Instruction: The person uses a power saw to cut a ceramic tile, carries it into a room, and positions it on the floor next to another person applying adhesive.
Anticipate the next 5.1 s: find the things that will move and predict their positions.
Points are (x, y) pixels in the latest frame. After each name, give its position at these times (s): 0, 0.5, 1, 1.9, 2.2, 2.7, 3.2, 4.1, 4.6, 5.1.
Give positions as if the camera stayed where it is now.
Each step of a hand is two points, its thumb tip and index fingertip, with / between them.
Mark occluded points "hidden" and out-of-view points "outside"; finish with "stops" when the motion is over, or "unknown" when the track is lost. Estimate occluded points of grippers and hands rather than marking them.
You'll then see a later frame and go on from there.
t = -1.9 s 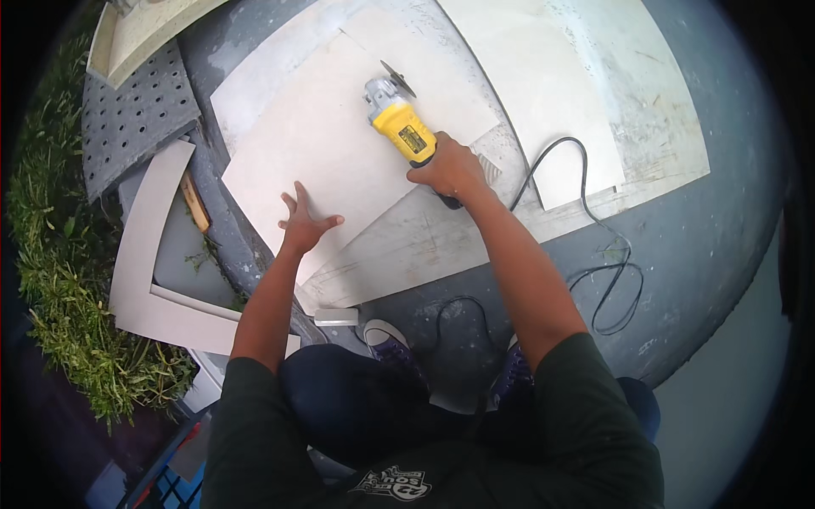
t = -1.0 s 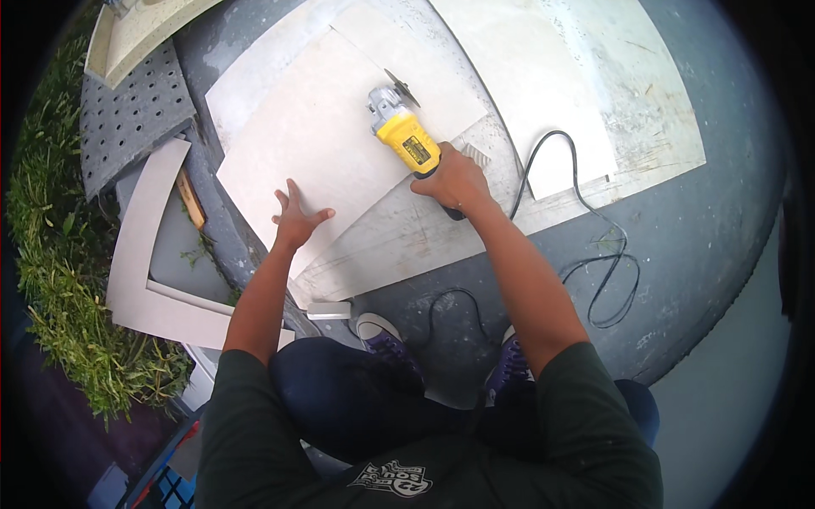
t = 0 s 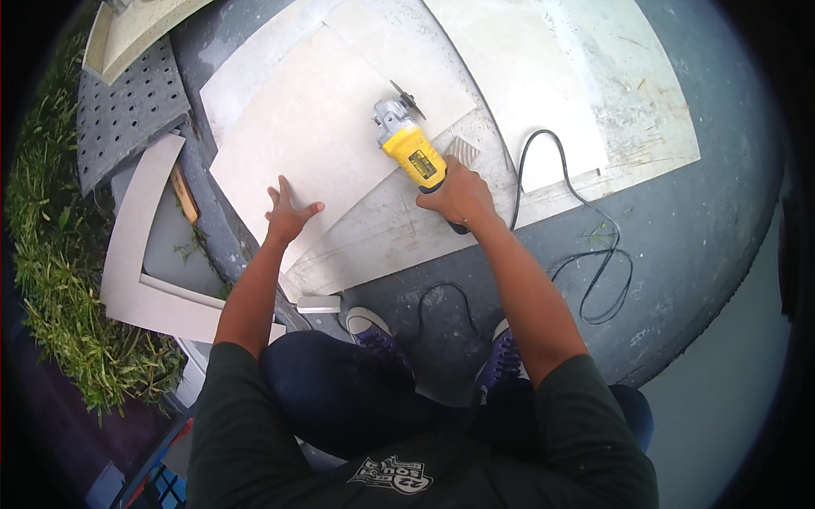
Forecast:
yellow angle grinder: (415, 155) (421, 164) (428, 174) (437, 184) (438, 184) (436, 181) (400, 135) (330, 60) stops
right hand: (423, 201)/(446, 175) (429, 211)/(451, 174) (437, 218)/(458, 190) (444, 228)/(465, 200) (443, 229)/(465, 200) (442, 225)/(464, 196) (406, 180)/(431, 155) (335, 97)/(362, 77) (329, 92)/(356, 74) (329, 92)/(354, 76)

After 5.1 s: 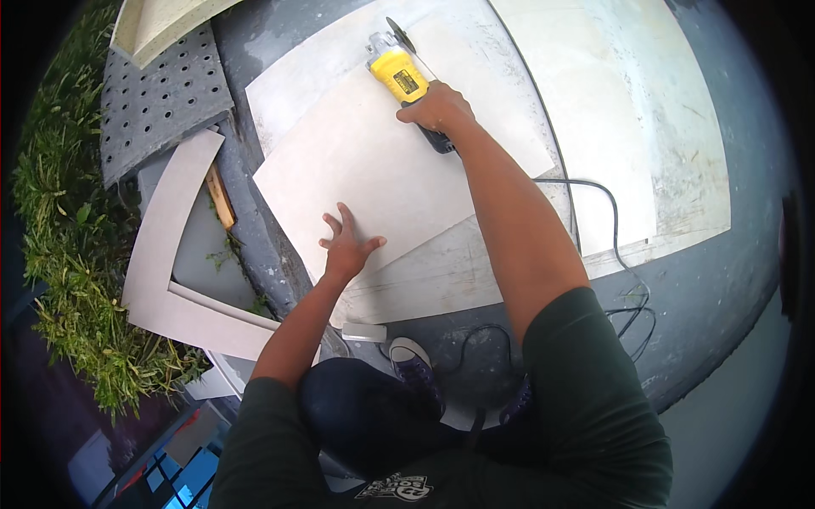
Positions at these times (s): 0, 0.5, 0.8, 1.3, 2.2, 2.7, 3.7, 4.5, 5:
yellow angle grinder: (401, 78) (415, 95) (413, 91) (411, 85) (422, 103) (419, 100) (435, 122) (433, 117) (445, 138)
right hand: (403, 119)/(428, 102) (419, 140)/(446, 116) unknown

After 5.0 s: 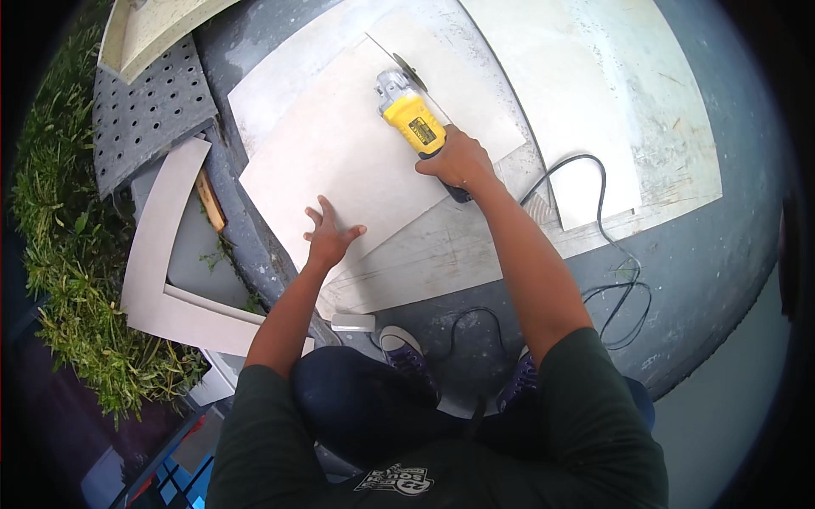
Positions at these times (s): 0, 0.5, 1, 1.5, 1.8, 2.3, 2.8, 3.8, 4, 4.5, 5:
yellow angle grinder: (416, 125) (408, 112) (419, 131) (418, 127) (417, 123) (426, 135) (436, 152) (428, 139) (435, 147) stops
right hand: (422, 169)/(446, 144) (414, 157)/(439, 132) (426, 175)/(450, 149) (425, 172)/(449, 147) (423, 168)/(446, 144) (432, 181)/(455, 155) (444, 199)/(466, 170) (434, 185)/(456, 159) (440, 193)/(463, 166) (446, 198)/(468, 170) (447, 199)/(467, 170)

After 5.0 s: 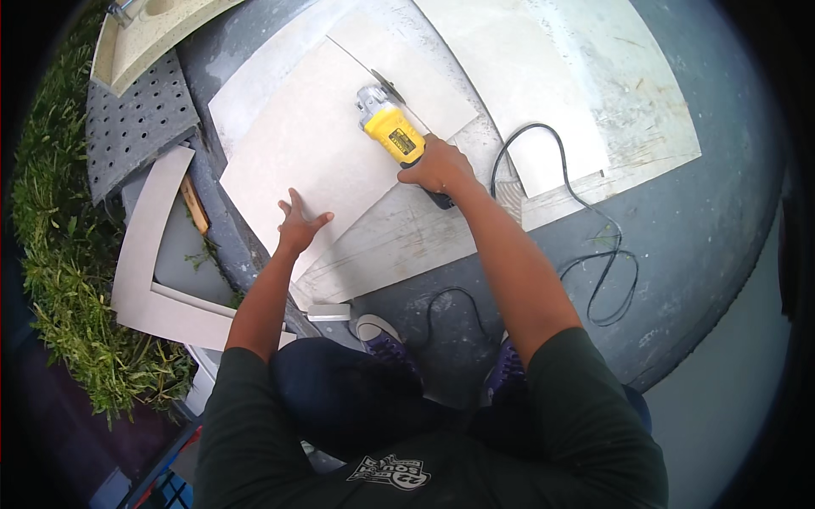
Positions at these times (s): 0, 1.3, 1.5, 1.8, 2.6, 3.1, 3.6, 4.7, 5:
yellow angle grinder: (396, 136) (402, 141) (404, 144) (416, 156) (411, 152) (420, 162) (422, 163) (431, 174) (438, 182)
right hand: (407, 179)/(428, 152) (411, 186)/(435, 159) (412, 188)/(436, 160) (425, 201)/(446, 172) (418, 196)/(441, 168) (429, 207)/(449, 179) (431, 207)/(452, 181) (440, 217)/(460, 187) (445, 225)/(465, 195)

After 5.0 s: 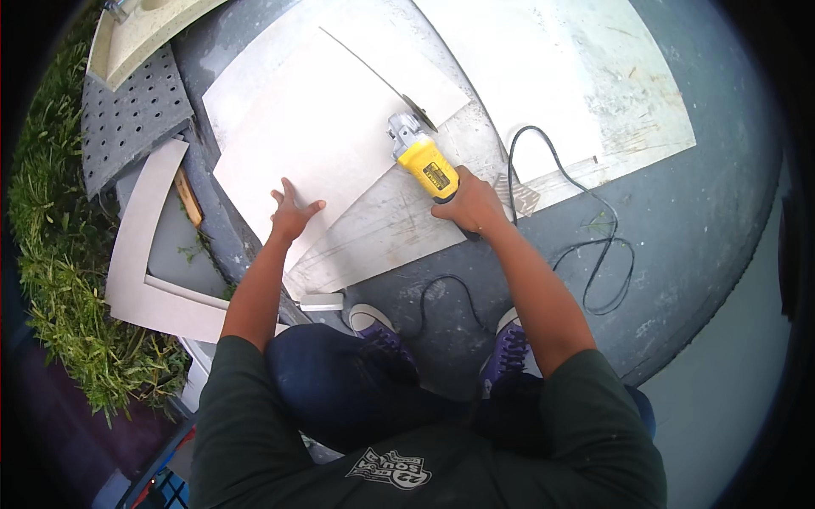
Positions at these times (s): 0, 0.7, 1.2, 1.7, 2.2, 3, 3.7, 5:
yellow angle grinder: (429, 169) (427, 165) (434, 175) (423, 168) (351, 168) (332, 183) (540, 91) (545, 100)
large beige ceramic tile: (313, 139) (314, 139) (314, 139) (313, 140) (306, 152) stops
right hand: (437, 211)/(457, 182) (435, 206)/(453, 177) (441, 216)/(459, 185) (427, 212)/(447, 178) (362, 217)/(386, 181) (347, 231)/(371, 191) (543, 127)/(567, 113) (581, 167)/(599, 117)

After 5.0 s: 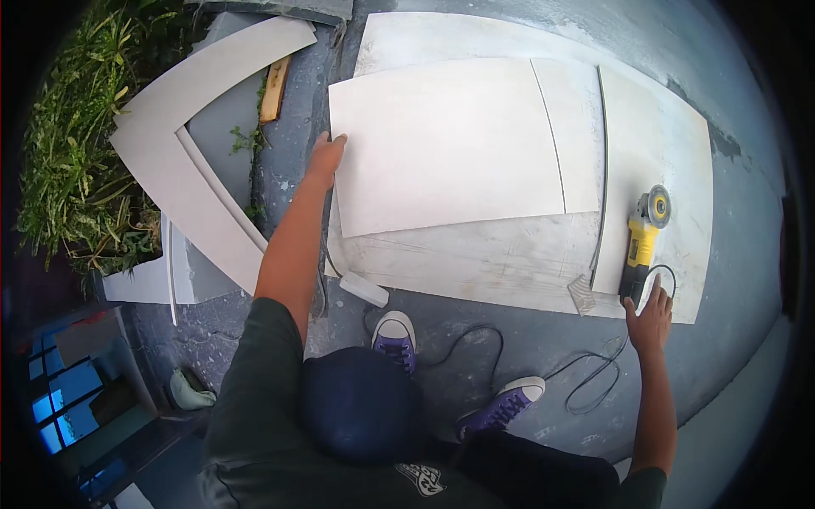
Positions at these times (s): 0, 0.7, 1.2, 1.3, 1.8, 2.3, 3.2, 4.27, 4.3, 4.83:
large beige ceramic tile: (448, 143) (455, 128) (599, 115) (615, 121) hidden outside (66, 436) (83, 425) (84, 424) (75, 401)
left hand: (346, 135)/(326, 134) (330, 111)/(328, 114) (519, 98)/(493, 103) (498, 159)/(464, 154) unknown
right hand: (633, 302)/(664, 278) (605, 407)/(623, 384) outside outside unknown

